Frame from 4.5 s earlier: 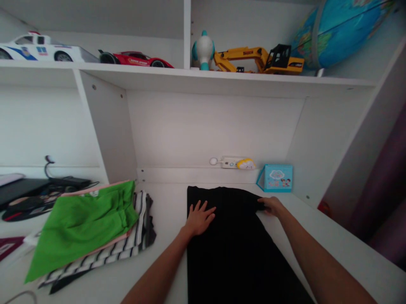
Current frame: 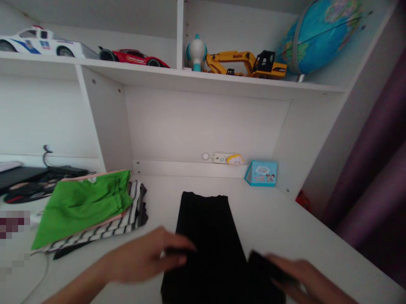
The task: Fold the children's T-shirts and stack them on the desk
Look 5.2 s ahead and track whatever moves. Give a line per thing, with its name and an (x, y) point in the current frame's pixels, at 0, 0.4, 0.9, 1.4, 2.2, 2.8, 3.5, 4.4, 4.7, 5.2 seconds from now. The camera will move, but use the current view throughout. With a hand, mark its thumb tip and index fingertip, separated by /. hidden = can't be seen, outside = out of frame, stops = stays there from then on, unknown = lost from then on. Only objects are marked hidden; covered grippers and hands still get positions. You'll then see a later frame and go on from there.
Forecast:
black T-shirt with colorful print: (208, 249) (208, 232) (208, 224) (205, 229) (205, 229) (206, 227) (205, 228) (206, 230) (205, 230) (214, 181)
left hand: (179, 251)/(188, 240) (189, 203)/(191, 202) (191, 191)/(191, 189) (188, 210)/(186, 203) (183, 239)/(186, 242) (176, 246)/(185, 243) (194, 236)/(192, 209) (189, 222)/(191, 212) (185, 200)/(184, 192) (187, 178)/(187, 173)

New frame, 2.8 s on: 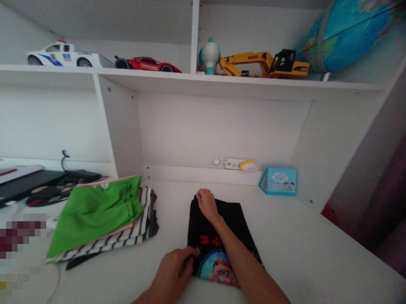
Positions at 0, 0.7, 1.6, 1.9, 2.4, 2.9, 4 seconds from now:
black T-shirt with colorful print: (222, 241) (221, 243) (223, 245) (220, 244) (237, 193) (234, 255) (244, 269)
left hand: (191, 262)/(200, 259) (210, 252)/(206, 220) (204, 235)/(205, 223) (197, 208)/(196, 199) (202, 186)/(202, 181) outside/(241, 268) (197, 242)/(205, 228)
right hand: (199, 196)/(197, 197) (216, 220)/(218, 204) (235, 222)/(234, 210) (234, 206)/(236, 204) (262, 188)/(261, 182) (255, 231)/(246, 225) (240, 283)/(239, 249)

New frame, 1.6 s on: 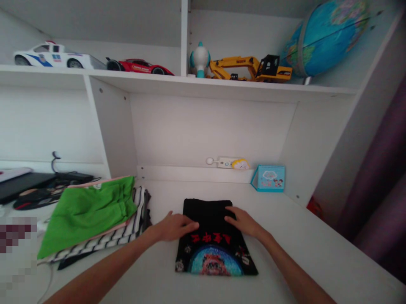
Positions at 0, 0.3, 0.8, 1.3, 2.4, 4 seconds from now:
black T-shirt with colorful print: (213, 238) (211, 238) (221, 187) (221, 245) (230, 257) (324, 254)
left hand: (196, 230)/(197, 219) (190, 205)/(189, 196) (192, 183)/(193, 179) (219, 298)/(228, 257) (189, 236)/(196, 223) (148, 176)/(146, 179)
right hand: (226, 217)/(225, 206) (225, 203)/(227, 201) (248, 184)/(248, 178) (243, 224)/(235, 219) (227, 271)/(228, 241) (293, 245)/(293, 233)

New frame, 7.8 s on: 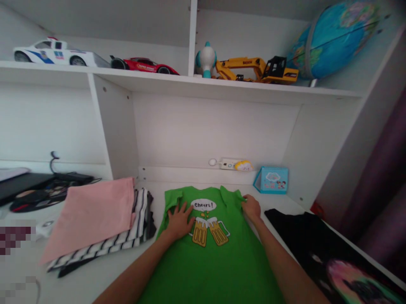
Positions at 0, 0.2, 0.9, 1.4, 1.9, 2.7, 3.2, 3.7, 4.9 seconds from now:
green Cheers T-shirt: (209, 249) (209, 247) (208, 244) (209, 242) (208, 239) (210, 251) stops
pink T-shirt with lettering: (94, 215) (94, 215) (94, 215) (94, 215) (94, 215) (98, 216) (96, 232) (94, 251) hidden
black-and-white striped T-shirt: (114, 242) (114, 242) (114, 242) (114, 242) (114, 242) (126, 239) (120, 216) (112, 186) (108, 264)
left hand: (194, 219)/(192, 206) (191, 213)/(180, 202) (192, 214)/(186, 202) (181, 205)/(169, 198) (194, 197)/(189, 190) (147, 206)/(142, 210) unknown
right hand: (246, 202)/(246, 199) (257, 202)/(256, 197) (228, 196)/(234, 191) (227, 200)/(231, 194) (227, 200)/(231, 194) (227, 200)/(229, 193) (225, 204)/(227, 195) (222, 209)/(225, 200) (229, 215)/(229, 204)

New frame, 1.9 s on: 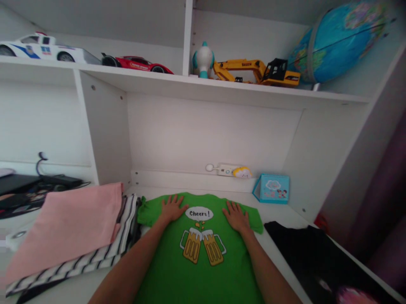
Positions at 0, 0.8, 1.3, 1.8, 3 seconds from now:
green Cheers T-shirt: (202, 253) (202, 269) stops
pink T-shirt with lettering: (75, 226) (67, 231) (61, 252) (54, 278) hidden
black-and-white striped T-shirt: (98, 258) (105, 256) (96, 231) (85, 196) (83, 285)
left hand: (188, 205)/(183, 197) (135, 215)/(129, 219) unknown
right hand: (224, 210)/(228, 202) (223, 209)/(227, 201) (221, 214)/(224, 204) (218, 220)/(222, 209) (225, 228)/(225, 214)

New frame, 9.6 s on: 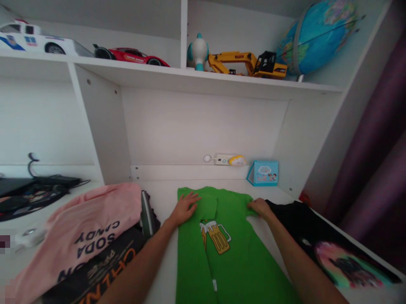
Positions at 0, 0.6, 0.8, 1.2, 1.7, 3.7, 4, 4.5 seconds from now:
green Cheers T-shirt: (221, 245) (209, 246) (209, 248) (214, 251) (209, 249) (213, 246) (213, 242) (212, 237)
right hand: (248, 199)/(252, 203) (203, 202)/(197, 191) (201, 223)/(198, 200) (269, 292)/(267, 287) (240, 279)/(228, 258) unknown

